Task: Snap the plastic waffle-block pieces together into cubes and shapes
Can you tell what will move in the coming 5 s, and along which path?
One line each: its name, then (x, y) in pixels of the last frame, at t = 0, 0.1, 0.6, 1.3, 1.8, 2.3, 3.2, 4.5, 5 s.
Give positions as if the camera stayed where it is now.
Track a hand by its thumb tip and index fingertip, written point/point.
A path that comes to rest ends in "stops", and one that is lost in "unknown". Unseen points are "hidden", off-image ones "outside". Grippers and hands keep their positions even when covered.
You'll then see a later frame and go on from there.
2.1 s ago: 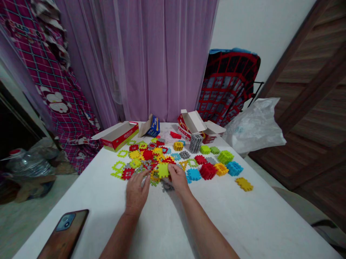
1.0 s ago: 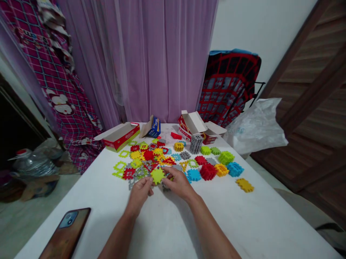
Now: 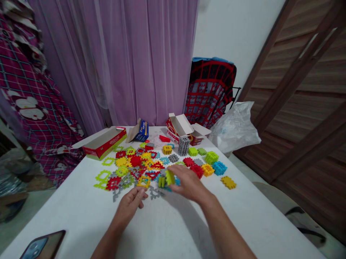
solid lime-green square waffle piece: (170, 177) (197, 155) (194, 150) stops
lime-green window waffle piece: (122, 171) (122, 171) (122, 171) (122, 171) (122, 171) (122, 171) (120, 173) (158, 189) (158, 195)
left hand: (146, 190)/(146, 193) (146, 189)/(147, 191) (145, 187)/(145, 191) (146, 188)/(145, 190) (147, 187)/(146, 190) (146, 188)/(145, 191) (120, 175)/(119, 169) (154, 189)/(153, 195) (159, 192)/(156, 200)
right hand: (172, 184)/(167, 170) (196, 163)/(192, 152) (198, 152)/(191, 146) (196, 154)/(190, 149) (195, 155)/(189, 149) (197, 153)/(189, 146) (167, 193)/(161, 190) (164, 188)/(161, 184) (161, 200)/(155, 186)

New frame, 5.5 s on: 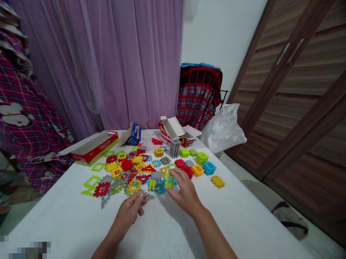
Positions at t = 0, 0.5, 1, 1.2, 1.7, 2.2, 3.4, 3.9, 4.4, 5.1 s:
lime-green window waffle piece: (170, 180) (207, 152) (203, 154) stops
left hand: (144, 194)/(147, 199) (145, 193)/(146, 199) (144, 195)/(144, 199) (145, 194)/(144, 199) (144, 195)/(145, 199) (147, 194)/(148, 199) (99, 173)/(101, 168) (113, 155)/(114, 160) (128, 154)/(124, 158) (139, 153)/(139, 153)
right hand: (171, 187)/(168, 171) (210, 158)/(202, 150) (208, 159)/(198, 152) (207, 160)/(198, 152) (208, 158)/(197, 150) (187, 160)/(183, 157) (179, 157)/(177, 155) (178, 156)/(176, 155) (177, 157)/(175, 156) (179, 155)/(176, 154)

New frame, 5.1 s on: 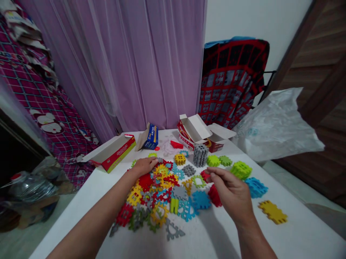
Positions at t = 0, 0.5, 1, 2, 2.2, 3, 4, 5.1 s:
lime-green window waffle piece: hidden (121, 194) (118, 192) (166, 204) (166, 209) (170, 209) (239, 179) (244, 165)
left hand: (158, 160)/(157, 159) (109, 194)/(114, 188) (120, 188)/(119, 189) (159, 213)/(159, 210) (160, 211)/(158, 207) (165, 212)/(164, 213) stops
right hand: (212, 174)/(207, 170) (208, 182)/(202, 176) (214, 191)/(208, 183) (169, 201)/(172, 195) (171, 202)/(166, 197) (178, 204)/(170, 201) (233, 185)/(223, 167) (252, 172)/(234, 161)

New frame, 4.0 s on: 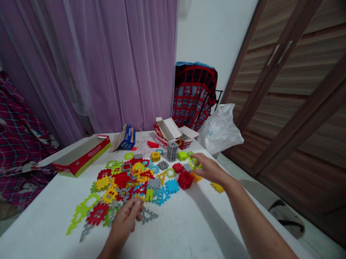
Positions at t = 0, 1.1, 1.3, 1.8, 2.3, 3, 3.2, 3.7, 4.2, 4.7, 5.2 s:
lime-green window waffle piece: (196, 163) (201, 156) (202, 158) stops
lime-green four-pane waffle piece: (116, 170) (116, 170) (116, 170) (116, 170) (116, 170) (116, 170) (116, 170) (116, 170) (114, 172) (119, 172) (150, 194)
left hand: (140, 202)/(142, 205) (140, 202)/(141, 206) (140, 202)/(142, 206) (142, 201)/(143, 209) (79, 207)/(80, 197) (110, 171)/(111, 179) (116, 173)/(119, 174) (118, 175)/(115, 169) (114, 178)/(113, 170) (123, 178)/(119, 167) (152, 200)/(147, 186)
right hand: (194, 170)/(187, 158) (207, 162)/(197, 155) (208, 160)/(196, 153) (180, 171)/(174, 169) (179, 177)/(174, 175) (182, 176)/(176, 175) (182, 176)/(177, 175) (184, 175)/(178, 174) (183, 176)/(176, 176) (177, 177)/(171, 178) (157, 189)/(153, 187)

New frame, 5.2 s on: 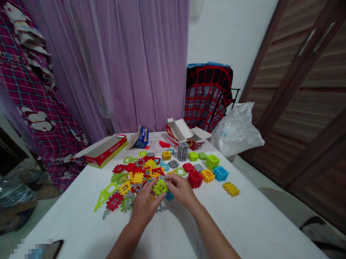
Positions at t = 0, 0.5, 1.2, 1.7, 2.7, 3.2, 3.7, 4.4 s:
lime-green four-pane waffle piece: (160, 187) (163, 192) (168, 188) (179, 185) (213, 155) (211, 157) (214, 158) (214, 158)
left hand: (162, 192)/(158, 181) (160, 189)/(159, 195) (158, 189)/(160, 192) (162, 193)/(164, 199) (164, 201)/(167, 206) (165, 200)/(167, 207) (166, 200)/(167, 207) (162, 195)/(165, 201)
right hand: (166, 183)/(163, 181) (165, 188)/(160, 185) (168, 198)/(167, 185) (180, 193)/(174, 179) (219, 161)/(209, 155) (217, 164)/(203, 157) (218, 165)/(205, 158) (199, 168)/(194, 167)

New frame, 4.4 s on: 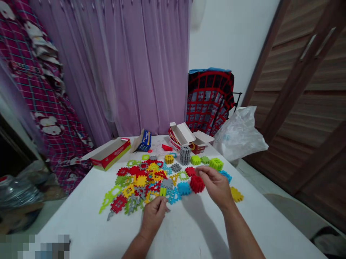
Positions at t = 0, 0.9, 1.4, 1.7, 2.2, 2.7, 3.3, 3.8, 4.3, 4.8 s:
lime-green cutout waffle piece: (128, 181) (125, 180) (127, 177) (133, 178) (163, 195) (163, 190) (161, 194) (161, 193) (160, 193) (163, 200)
left hand: (165, 198)/(168, 204) (123, 185)/(123, 178) (126, 177)/(126, 179) (132, 176)/(131, 179) (161, 192)/(160, 189) (161, 196)/(157, 188) (160, 196)/(156, 194) (160, 197)/(158, 200) (158, 196)/(155, 200) (162, 200)/(158, 206)
right hand: (200, 172)/(196, 170) (202, 171)/(199, 169) (201, 171)/(197, 169) (195, 171)/(193, 169) (169, 188)/(164, 183) (170, 189)/(165, 183) (168, 194)/(166, 197) (167, 191)/(168, 195) (169, 195)/(169, 194) (165, 208)/(160, 192)

